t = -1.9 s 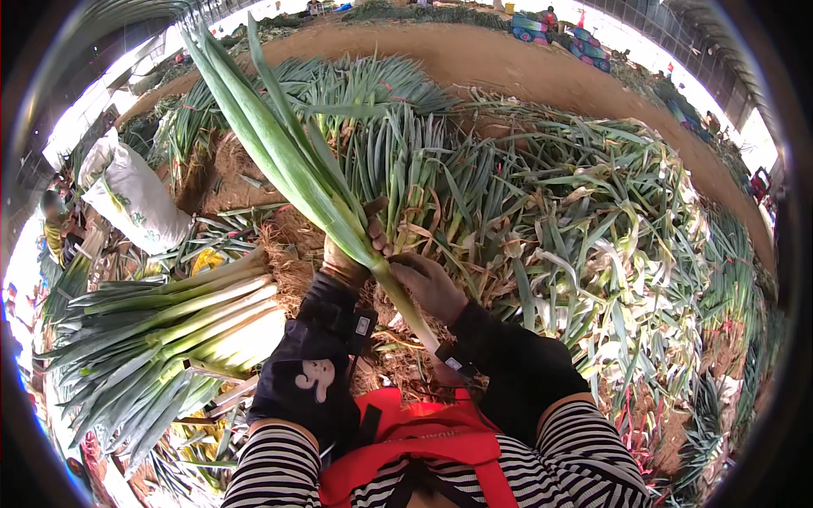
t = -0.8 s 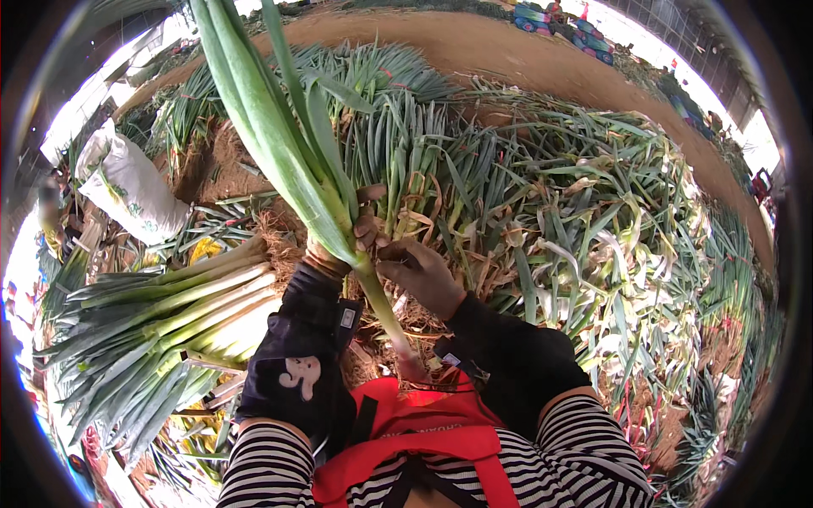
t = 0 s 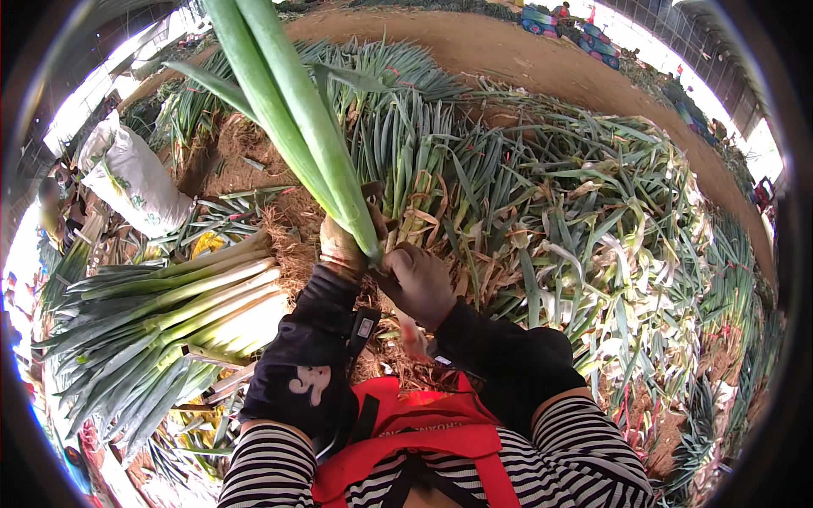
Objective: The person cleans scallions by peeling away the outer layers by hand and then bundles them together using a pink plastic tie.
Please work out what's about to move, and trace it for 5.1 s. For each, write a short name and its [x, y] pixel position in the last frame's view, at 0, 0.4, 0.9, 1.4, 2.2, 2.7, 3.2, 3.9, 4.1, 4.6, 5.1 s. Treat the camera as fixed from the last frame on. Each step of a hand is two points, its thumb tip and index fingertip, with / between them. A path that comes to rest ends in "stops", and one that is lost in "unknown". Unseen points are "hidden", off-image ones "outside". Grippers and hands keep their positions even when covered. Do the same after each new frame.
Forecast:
large scallion with white stalk and green leaves: [353, 218] [379, 199] [361, 195] [329, 193] [309, 202] [288, 210] [275, 219] [262, 213] [261, 222] [270, 207] [308, 189]
pale outer scallion layer: hidden hidden hidden hidden [394, 313] [433, 332] [485, 368] [447, 392] [437, 398] [568, 295] hidden
left hand: [347, 191]/[375, 189] [377, 199]/[376, 171] [360, 186]/[369, 180] [323, 175]/[333, 172] [315, 174]/[313, 181] [290, 185]/[289, 195] [272, 195]/[274, 194] [256, 185]/[255, 193] [254, 196]/[256, 208] [259, 180]/[270, 189] [309, 174]/[307, 173]
right hand: [378, 277]/[393, 267] [407, 246]/[416, 237] [405, 278]/[417, 270] [410, 296]/[406, 270] [401, 340]/[405, 320] [472, 367]/[485, 359] [536, 393]/[539, 383] [401, 360]/[401, 319] [415, 356]/[420, 356] [614, 233]/[641, 211] [389, 227]/[373, 234]

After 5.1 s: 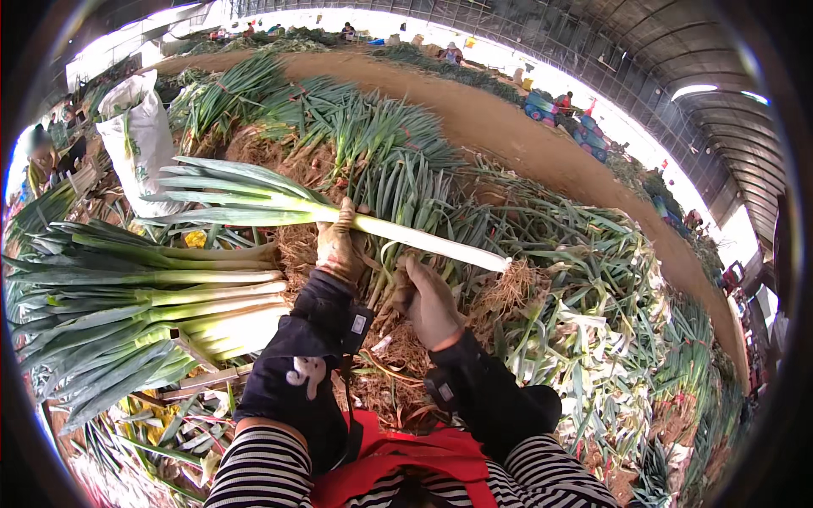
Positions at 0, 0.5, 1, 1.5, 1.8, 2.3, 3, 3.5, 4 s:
large scallion with white stalk and green leaves: [340, 216] [340, 220] [295, 220] [309, 221] [332, 214] [332, 211] [141, 221] [154, 282] [158, 294]
handful of dry scallion leaf scraps: [387, 269] [380, 269] [450, 316] [514, 295] hidden hidden hidden hidden hidden
left hand: [346, 203]/[342, 202] [349, 207]/[338, 205] [305, 200]/[309, 203] [317, 205]/[318, 208] [325, 206]/[321, 205] [296, 191]/[321, 180] [37, 206]/[42, 195] [160, 283]/[153, 250] [164, 285]/[162, 260]
right hand: [417, 261]/[397, 266] [393, 254]/[387, 258] [458, 295]/[458, 285] [545, 280]/[543, 285] [553, 292]/[565, 284] [467, 318]/[478, 305] [281, 254]/[279, 240] [267, 268]/[274, 257] [271, 274]/[275, 265]

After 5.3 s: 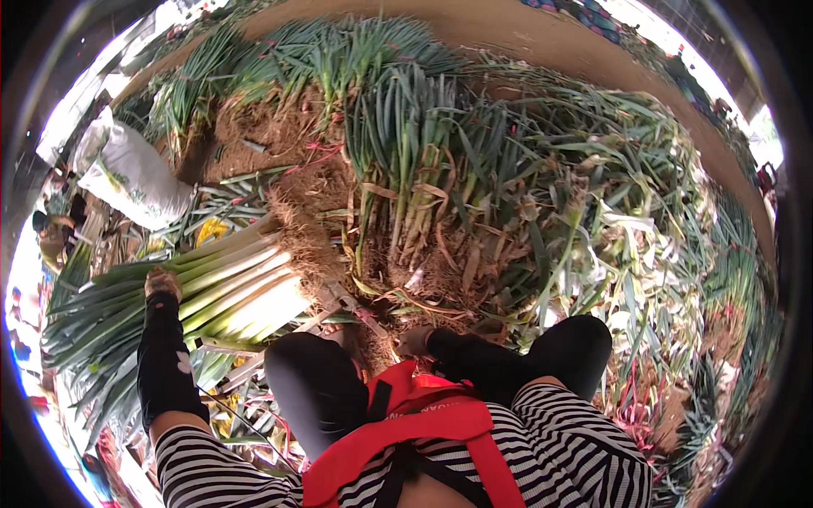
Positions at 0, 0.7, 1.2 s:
left hand: [173, 281]/[169, 282] [356, 216]/[371, 216] [328, 207]/[335, 203]
right hand: [400, 356]/[408, 352] [422, 330]/[430, 329] [417, 247]/[431, 244]

